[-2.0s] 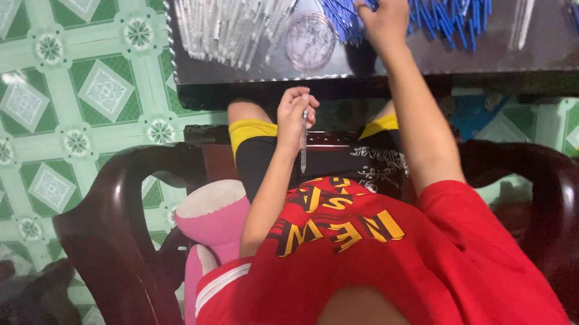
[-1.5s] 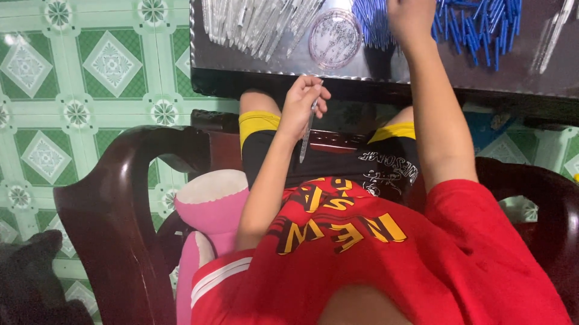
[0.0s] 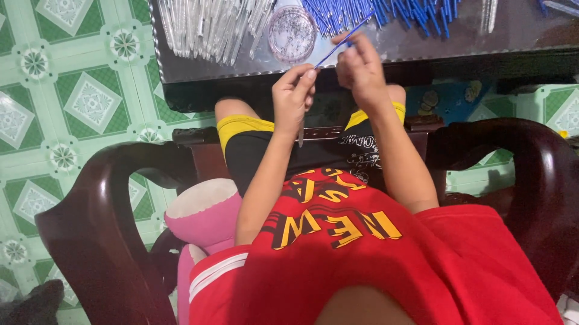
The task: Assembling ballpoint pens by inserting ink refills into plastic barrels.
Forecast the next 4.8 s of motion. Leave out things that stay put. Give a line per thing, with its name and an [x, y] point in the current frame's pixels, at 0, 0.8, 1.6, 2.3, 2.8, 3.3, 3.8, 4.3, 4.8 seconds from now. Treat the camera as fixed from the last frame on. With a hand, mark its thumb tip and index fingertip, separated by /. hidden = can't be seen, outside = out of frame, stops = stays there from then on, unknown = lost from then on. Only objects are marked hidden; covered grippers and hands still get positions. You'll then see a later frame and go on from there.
clear pen barrel with white clip: [301, 126] hidden hidden hidden [307, 106] [308, 120] [311, 115] [313, 125] [337, 142]
thin blue ink refill: [344, 41] [346, 60] [345, 62] [352, 57] [345, 75] [311, 113] [311, 116] [311, 128] [333, 146]
blue plastic pen plunger tube: hidden [390, 38] [400, 33] [406, 26] [376, 41] [338, 69] [340, 57] [350, 64] [363, 72]
left hand: [313, 71]/[318, 70] [298, 82]/[302, 82] [299, 86]/[304, 85] [307, 81]/[313, 82] [329, 100]/[334, 100] [315, 99]/[336, 84] [319, 98]/[342, 71] [327, 107]/[337, 79] [353, 125]/[376, 91]
right hand: [346, 50]/[334, 42] [413, 21]/[399, 24] [432, 16]/[419, 16] [430, 11]/[419, 14] [378, 25]/[380, 30] [346, 47]/[340, 33] [338, 60]/[343, 46] [341, 74]/[346, 73] [382, 86]/[392, 83]

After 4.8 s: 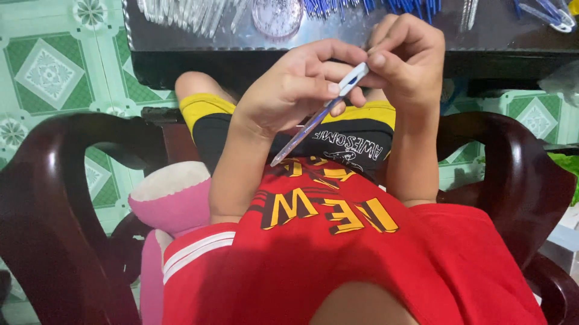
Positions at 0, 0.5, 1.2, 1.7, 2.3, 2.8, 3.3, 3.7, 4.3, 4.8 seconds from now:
clear pen barrel with white clip: [319, 115] [311, 109] [306, 101] hidden hidden hidden hidden hidden hidden hidden
thin blue ink refill: [315, 119] [307, 114] [300, 106] hidden hidden hidden hidden hidden hidden hidden
blue plastic pen plunger tube: [349, 43] [365, 51] [361, 56] hidden hidden hidden hidden hidden hidden hidden
left hand: [338, 93]/[363, 62] [334, 80]/[359, 49] [331, 75]/[346, 41] [279, 92]/[289, 95] [263, 75]/[259, 78] [271, 25]/[272, 23] [261, 17]/[262, 16] [275, 12]/[278, 11] [271, 4]/[277, 13] [236, 31]/[230, 27]
right hand: [369, 56]/[378, 56] [371, 49]/[374, 47] [358, 62]/[362, 48] unknown

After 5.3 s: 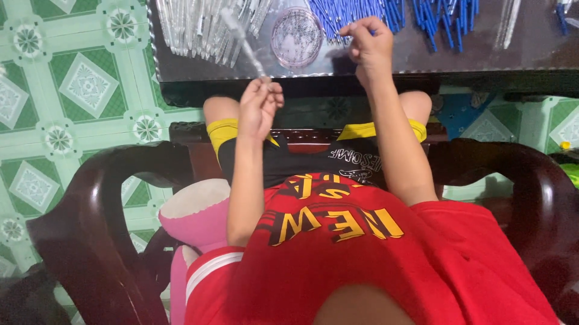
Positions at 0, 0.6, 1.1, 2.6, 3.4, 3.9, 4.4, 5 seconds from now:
clear pen barrel with white clip: [244, 43] [329, 59] [326, 65] [300, 103] [317, 117] [308, 142] [303, 136] [302, 128]
left hand: [268, 85]/[270, 81] [306, 96]/[309, 92] [297, 97]/[300, 92] [302, 108]/[306, 91] [327, 112]/[332, 106] [322, 109]/[324, 108] [311, 107]/[312, 106] [308, 92]/[312, 91]
right hand: [350, 24]/[355, 30] [361, 9]/outside [368, 16]/[363, 25] [306, 92]/[305, 88] [332, 101]/[334, 101] [320, 108]/[325, 104] outside outside

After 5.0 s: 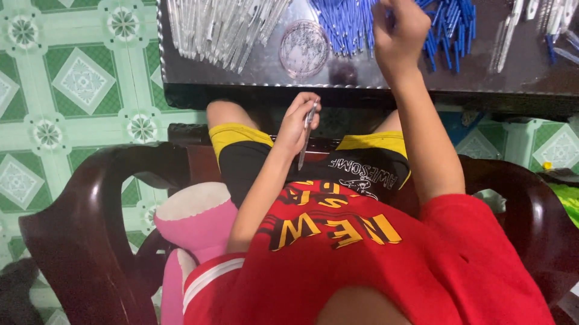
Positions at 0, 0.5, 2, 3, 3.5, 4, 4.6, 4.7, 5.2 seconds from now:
clear pen barrel with white clip: [307, 135] [309, 145] hidden hidden hidden [312, 144] [332, 136] stops
thin blue ink refill: hidden [369, 66] [360, 76] [366, 92] [366, 101] [367, 99] [368, 114] [368, 114] [350, 130]
blue plastic pen plunger tube: hidden hidden [398, 51] [408, 62] [401, 76] [412, 66] [427, 77] [422, 79] [386, 94]
left hand: [315, 101]/[319, 100] [331, 98]/[331, 97] [328, 103]/[335, 101] [334, 109]/[341, 107] [340, 115]/[340, 110] [332, 125]/[349, 107] [347, 133]/[357, 116] [348, 134]/[359, 117] [347, 130]/[366, 110]
right hand: [380, 3]/outside [348, 80]/[338, 84] [421, 31]/[422, 28] [398, 59]/[397, 39] [395, 68]/[389, 57] [402, 67]/[397, 69] [393, 87]/[383, 89] [387, 91]/[375, 93] [356, 113]/[374, 83]

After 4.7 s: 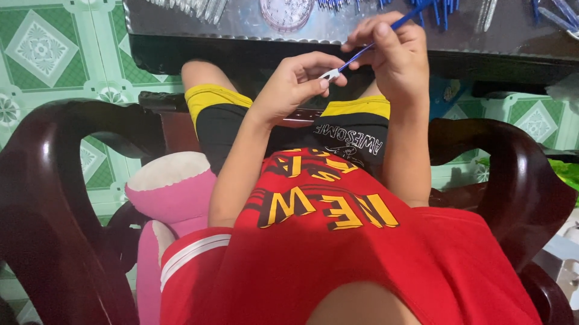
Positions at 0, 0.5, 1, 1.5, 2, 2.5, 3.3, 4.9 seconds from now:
clear pen barrel with white clip: [317, 87] [317, 90] [320, 94] [320, 93] [322, 101] [322, 116] [324, 126] hidden
thin blue ink refill: [353, 60] [335, 79] [318, 97] [318, 98] [316, 107] [318, 120] [320, 130] hidden
blue plastic pen plunger tube: [410, 15] [372, 34] [367, 36] [356, 45] [362, 62] [372, 73] [377, 82] hidden
left hand: [332, 82]/[343, 65] [331, 80]/[351, 56] [334, 79]/[351, 55] [334, 73]/[351, 49] [338, 85]/[357, 61] [344, 94]/[366, 71] [348, 104]/[369, 82] [310, 84]/[320, 79]
right hand: [373, 30]/[361, 36] [341, 58]/[360, 23] [371, 31]/[363, 25] [361, 44]/[364, 41] [362, 61]/[366, 58] [374, 74]/[377, 68] [376, 82]/[379, 78] unknown

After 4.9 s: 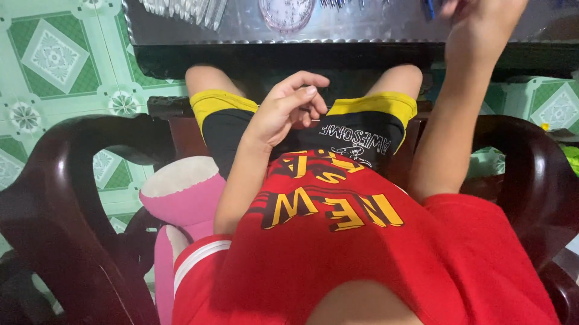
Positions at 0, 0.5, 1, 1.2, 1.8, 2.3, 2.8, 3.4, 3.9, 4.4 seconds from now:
thin blue ink refill: hidden hidden hidden hidden outside outside outside [354, 7] outside outside
left hand: [316, 91]/[326, 85] [318, 90]/[329, 90] outside outside outside [311, 14]/[314, 13] [320, 21]/[321, 24] [307, 16]/[303, 19] outside [251, 13]/[250, 13]

